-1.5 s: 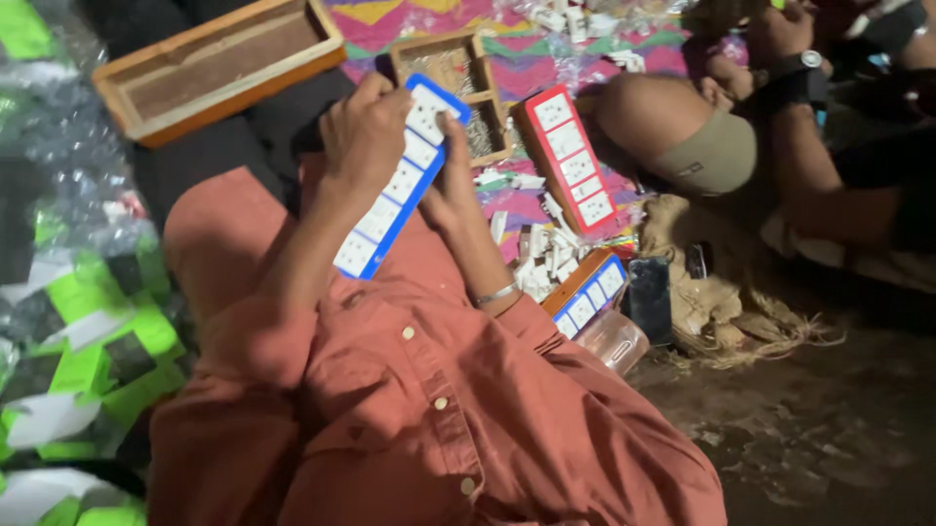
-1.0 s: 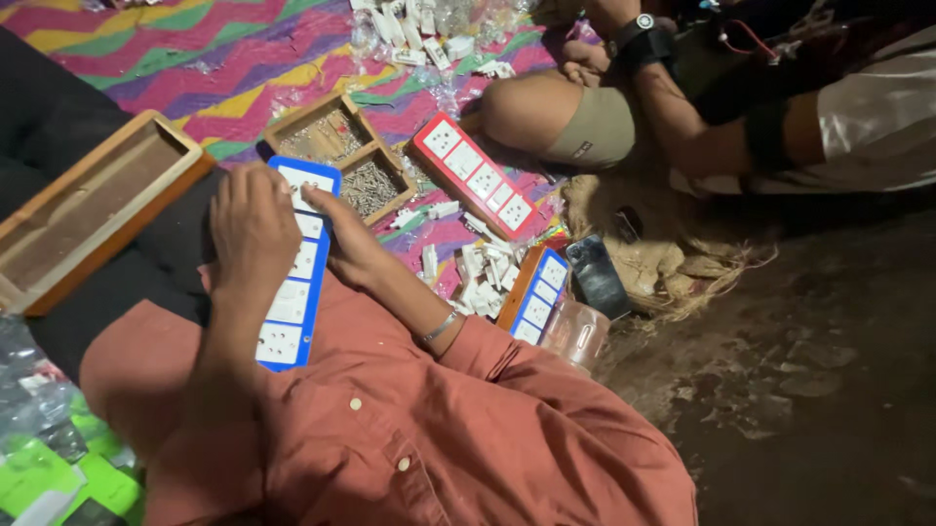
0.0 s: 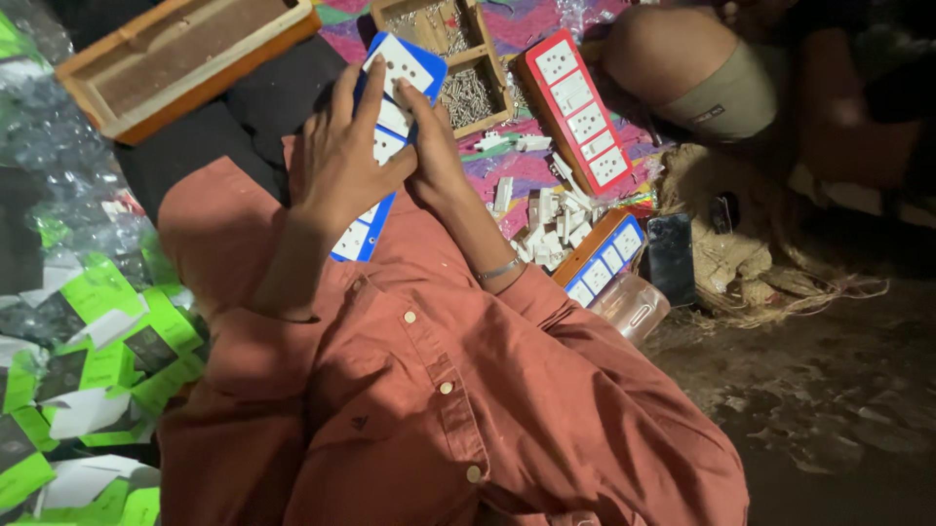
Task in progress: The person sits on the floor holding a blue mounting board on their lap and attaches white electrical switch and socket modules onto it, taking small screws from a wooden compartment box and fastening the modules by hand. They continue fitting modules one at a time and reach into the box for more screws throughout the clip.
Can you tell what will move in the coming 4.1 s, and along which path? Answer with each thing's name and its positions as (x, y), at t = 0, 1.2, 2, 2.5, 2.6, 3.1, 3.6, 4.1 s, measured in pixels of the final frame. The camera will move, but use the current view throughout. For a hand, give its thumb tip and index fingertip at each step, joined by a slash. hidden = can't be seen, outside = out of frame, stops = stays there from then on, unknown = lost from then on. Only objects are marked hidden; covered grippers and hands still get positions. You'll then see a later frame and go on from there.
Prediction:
blue mounting board with white sockets: (380, 146) (340, 139) (342, 142) stops
left hand: (407, 154)/(377, 60) (370, 142)/(335, 57) (366, 138)/(336, 60) (373, 131)/(335, 62) (373, 131)/(336, 62) (363, 133)/(321, 62) stops
right hand: (407, 87)/(388, 88) (523, 114)/(523, 101) (522, 119)/(523, 109) (511, 120)/(518, 115) (514, 115)/(523, 108) (545, 119)/(543, 112) (508, 128)/(512, 124) (503, 128)/(514, 121)

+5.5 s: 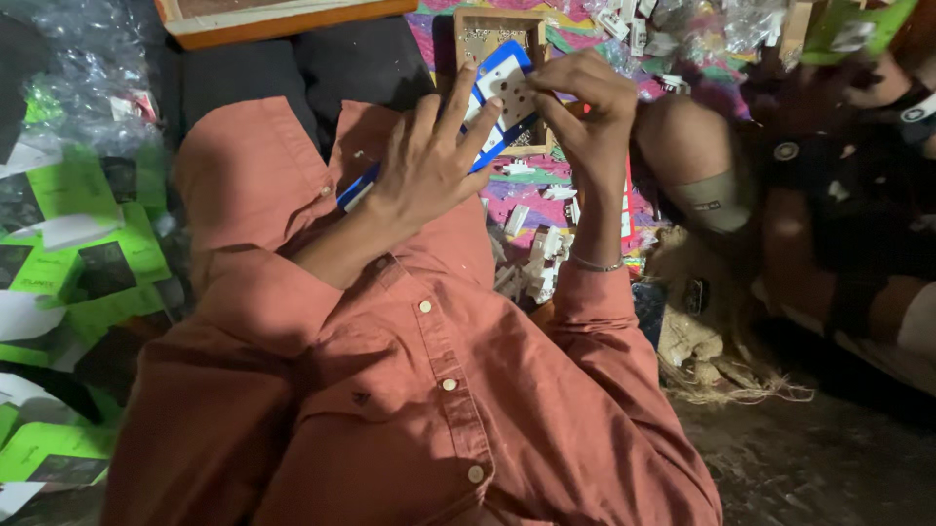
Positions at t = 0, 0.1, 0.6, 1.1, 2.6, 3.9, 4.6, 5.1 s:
blue mounting board with white sockets: (436, 134) (435, 134) (434, 136) (436, 121) (358, 101) (370, 86) (358, 100) (354, 101)
left hand: (480, 171)/(493, 102) (481, 167)/(494, 101) (482, 173)/(486, 110) (466, 141)/(453, 40) (332, 49)/(399, 25) (353, 52)/(408, 44) (338, 49)/(396, 25) (328, 53)/(380, 31)
right hand: (537, 95)/(534, 84) (527, 91)/(525, 76) (501, 91)/(498, 73) (559, 91)/(555, 83) (503, 34)/(507, 16) (425, 15)/outside (398, 49)/(409, 38) (406, 55)/(404, 7)

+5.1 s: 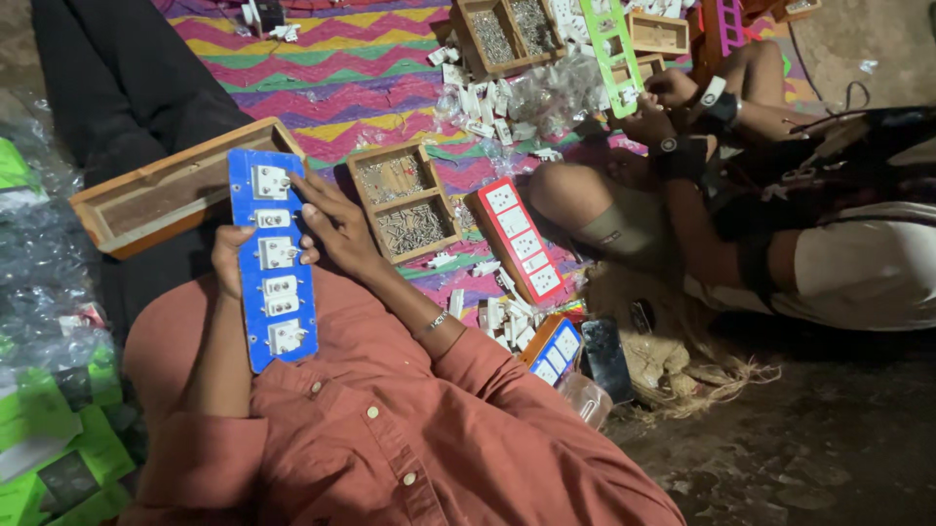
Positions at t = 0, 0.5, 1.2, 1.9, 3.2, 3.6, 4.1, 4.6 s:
blue mounting board with white sockets: (273, 257) (279, 258) (294, 257) (297, 259) (306, 252) (306, 252) (298, 249) (299, 250)
left hand: (242, 228)/(283, 199) (256, 225)/(295, 202) (282, 229)/(311, 206) (287, 229)/(312, 212) (300, 223)/(327, 203) (300, 222)/(321, 212) (285, 214)/(321, 213) (283, 217)/(321, 216)
right hand: (305, 210)/(295, 177) (311, 203)/(306, 181) (329, 201)/(323, 184) (326, 184)/(336, 194) (335, 183)/(335, 206) (353, 181)/(351, 187) (453, 229)/(450, 228) (470, 235)/(473, 239)

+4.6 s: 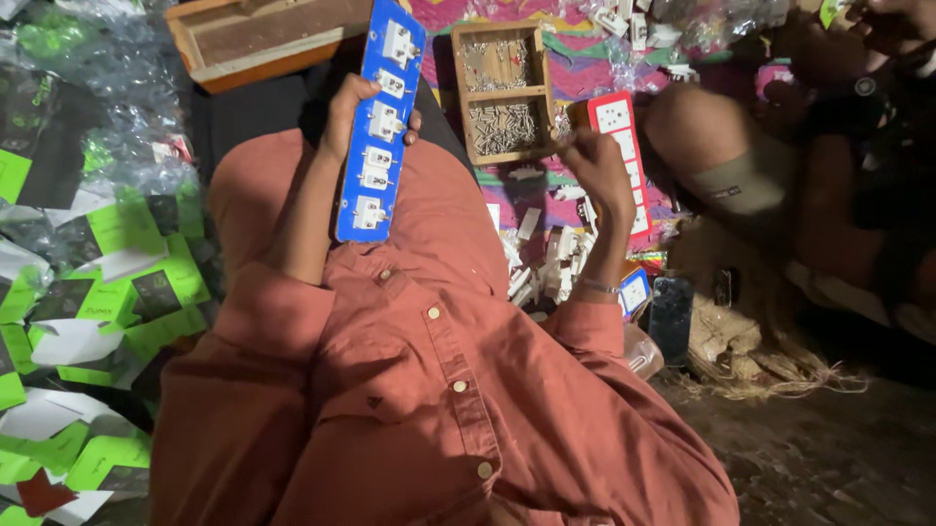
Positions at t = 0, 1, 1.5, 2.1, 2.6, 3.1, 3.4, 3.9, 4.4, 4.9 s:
blue mounting board with white sockets: (380, 123) (383, 126) (381, 126) (447, 129) (420, 168) (421, 171) (412, 168) (406, 174) (417, 172) (417, 173)
left hand: (370, 81)/(409, 88) (374, 81)/(413, 88) (372, 80)/(413, 88) (477, 154)/(470, 63) (466, 197)/(487, 135) (457, 194)/(487, 148) (463, 193)/(478, 133) (460, 199)/(470, 148) (460, 191)/(476, 144) (460, 197)/(472, 151)
right hand: (564, 148)/(565, 154) (491, 119)/(488, 103) (495, 138)/(497, 129) (526, 106)/(513, 125) (527, 127)/(497, 124) (527, 138)/(498, 131) (514, 125)/(492, 119) (486, 139)/(486, 126) (487, 129)/(501, 125) (495, 137)/(502, 125)

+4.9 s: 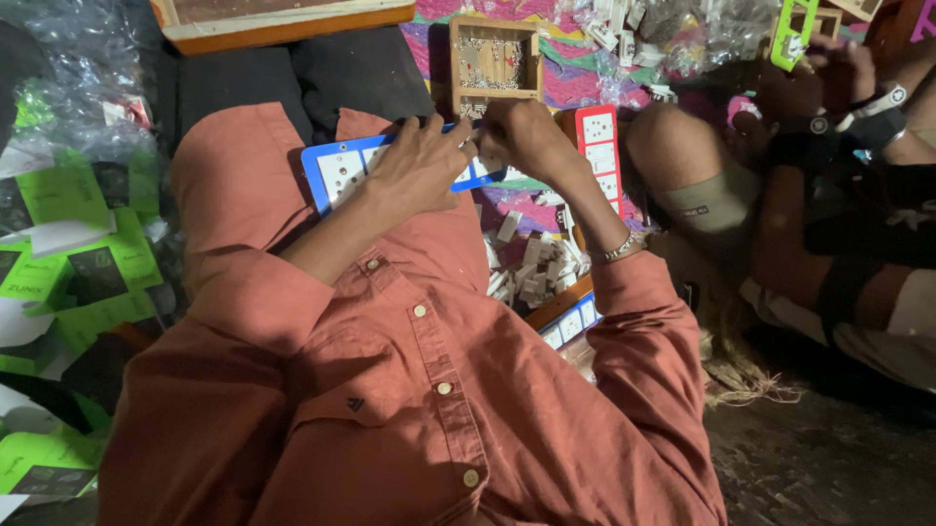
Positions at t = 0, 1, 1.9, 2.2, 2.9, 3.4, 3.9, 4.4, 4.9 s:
blue mounting board with white sockets: (404, 167) (406, 166) (402, 165) (403, 165) (424, 129) (456, 99) (480, 93) (480, 100) (479, 103)
wooden two-compartment screw box: (496, 91) (496, 91) (511, 117) (515, 124) (515, 125) (498, 124) (494, 122) (478, 115) (478, 115)
left hand: (446, 195)/(463, 149) (455, 195)/(472, 142) (455, 197)/(475, 135) (455, 201)/(475, 137) (466, 162)/(478, 104) (519, 74)/(501, 78) (524, 97)/(508, 71) (523, 111)/(534, 50) (519, 116)/(528, 61)
right hand: (487, 138)/(495, 127) (552, 77)/(551, 71) (537, 143)/(535, 124) (552, 116)/(573, 86) (571, 96)/(567, 72) (562, 94)/(562, 70) (558, 99)/(561, 64) (565, 127)/(561, 115) (515, 140)/(537, 112)

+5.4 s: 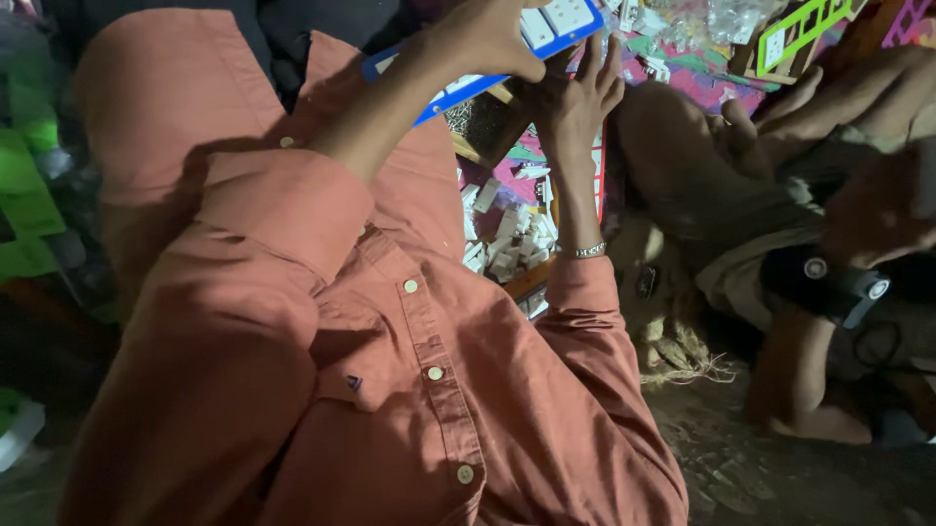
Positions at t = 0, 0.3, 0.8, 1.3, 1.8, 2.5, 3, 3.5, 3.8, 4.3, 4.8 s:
blue mounting board with white sockets: (483, 51) (484, 54) (469, 43) (423, 93) (372, 117) (371, 116) (371, 118) (369, 112) (400, 71) (364, 75) (369, 75)
left hand: (527, 72)/(539, 6) (529, 73)/(538, 7) (526, 53)/(520, 3) (460, 127)/(524, 75) (425, 126)/(468, 94) (420, 132)/(461, 89) (422, 132)/(464, 84) (418, 154)/(461, 67) (434, 115)/outside outside outside
right hand: (522, 93)/(539, 73) (516, 87)/(552, 36) (584, 88)/(580, 94) (584, 116)/(584, 100) (506, 104)/(500, 98) (494, 93)/(488, 84) (474, 91)/(479, 82) (538, 58)/(532, 53) (499, 40)/(501, 26) (461, 21)/(460, 17) (493, 15)/outside

